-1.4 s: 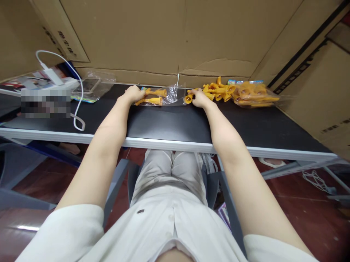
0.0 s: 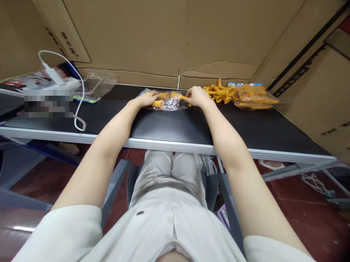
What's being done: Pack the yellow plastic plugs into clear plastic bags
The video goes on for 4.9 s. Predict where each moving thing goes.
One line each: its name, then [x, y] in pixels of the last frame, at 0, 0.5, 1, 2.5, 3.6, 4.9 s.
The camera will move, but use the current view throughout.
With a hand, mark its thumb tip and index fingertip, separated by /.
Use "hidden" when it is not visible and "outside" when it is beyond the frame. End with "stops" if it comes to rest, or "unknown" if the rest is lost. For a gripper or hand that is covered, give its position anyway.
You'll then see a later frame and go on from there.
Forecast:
yellow plastic plug: [179, 97] [177, 97] [170, 96] [163, 94] hidden hidden
yellow plastic plug: hidden hidden [206, 100] [206, 100] [206, 100] [176, 98]
left hand: [157, 95]/[159, 93] [158, 96]/[160, 96] [149, 89]/[149, 91] [153, 91]/[154, 89] [159, 94]/[160, 91] [150, 84]/[150, 86]
right hand: [184, 101]/[185, 99] [185, 100]/[184, 96] [179, 100]/[178, 97] [180, 99]/[178, 94] [181, 100]/[177, 96] [181, 102]/[178, 100]

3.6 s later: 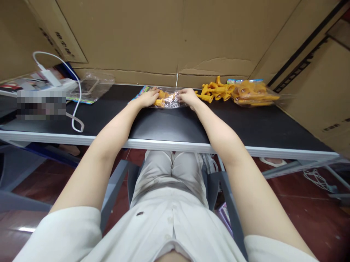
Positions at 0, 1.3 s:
yellow plastic plug: [205, 98] [174, 97]
left hand: [157, 93]/[159, 90] [148, 83]/[148, 85]

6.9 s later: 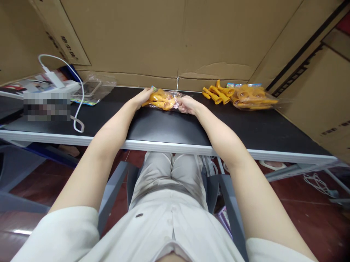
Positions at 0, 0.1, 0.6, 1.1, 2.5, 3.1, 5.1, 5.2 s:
clear plastic bag with colorful header: [164, 100] [164, 101] [163, 99] [165, 105] [168, 114] [162, 112] [267, 85] [269, 86]
left hand: [156, 87]/[158, 90] [156, 89]/[156, 89] [152, 92]/[154, 88] [152, 87]/[154, 91] [155, 99]/[155, 96] [152, 100]/[154, 102] [151, 93]/[155, 90] [151, 94]/[155, 90]

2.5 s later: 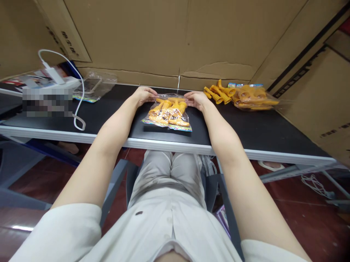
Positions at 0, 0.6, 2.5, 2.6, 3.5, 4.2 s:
clear plastic bag with colorful header: [168, 113] [163, 111] [269, 86] [271, 87] [261, 90] [261, 90]
clear plastic bag with colorful header: [97, 87] [97, 87] [97, 87] [97, 87] [96, 87] [119, 86]
left hand: [156, 98]/[156, 94] [153, 99]/[154, 101] [152, 92]/[156, 88] [152, 93]/[156, 88] [130, 94]/[114, 91] [138, 96]/[132, 91]
right hand: [187, 99]/[185, 96] [179, 98]/[184, 101] [243, 75]/[251, 67] [243, 77]/[253, 66] [207, 104]/[205, 96] [206, 105]/[203, 101]

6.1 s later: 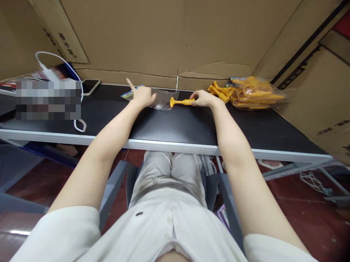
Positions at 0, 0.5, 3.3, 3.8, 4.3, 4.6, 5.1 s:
clear plastic bag with colorful header: [153, 98] [151, 97] [171, 99] [171, 100] [164, 98] [156, 94] [157, 93]
yellow plastic plug: [183, 103] [180, 100] [161, 100] [161, 100] [158, 100] [146, 96] [148, 96]
yellow plastic plug: hidden hidden hidden hidden [221, 96] [221, 96] [214, 92]
left hand: [156, 96]/[152, 94] [165, 102]/[166, 103] unknown
right hand: [190, 107]/[190, 102] [183, 105]/[187, 101] [168, 104]/[169, 103] [167, 105]/[167, 103] [175, 103]/[174, 100] [206, 98]/[205, 92] [214, 99]/[214, 95]

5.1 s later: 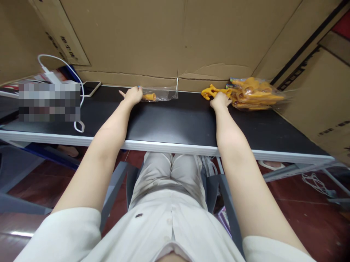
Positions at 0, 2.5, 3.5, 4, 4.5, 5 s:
clear plastic bag with colorful header: [157, 94] [170, 100] [168, 102] [161, 99] stops
yellow plastic plug: [148, 97] [160, 103] [159, 104] [148, 103] stops
yellow plastic plug: [214, 93] [171, 97] [168, 97] [155, 95] stops
yellow plastic plug: hidden [222, 91] [222, 91] [217, 90] [219, 83] [182, 99]
left hand: [143, 87]/[142, 90] [158, 89]/[158, 98] [156, 97]/[156, 98] [144, 92]/[141, 93] [147, 91]/[141, 96] [146, 92]/[143, 96]
right hand: [214, 100]/[214, 96] [173, 100]/[176, 100] [173, 105]/[174, 103] [219, 95]/[224, 86] [214, 84]/[218, 81] [180, 98]/[180, 89]

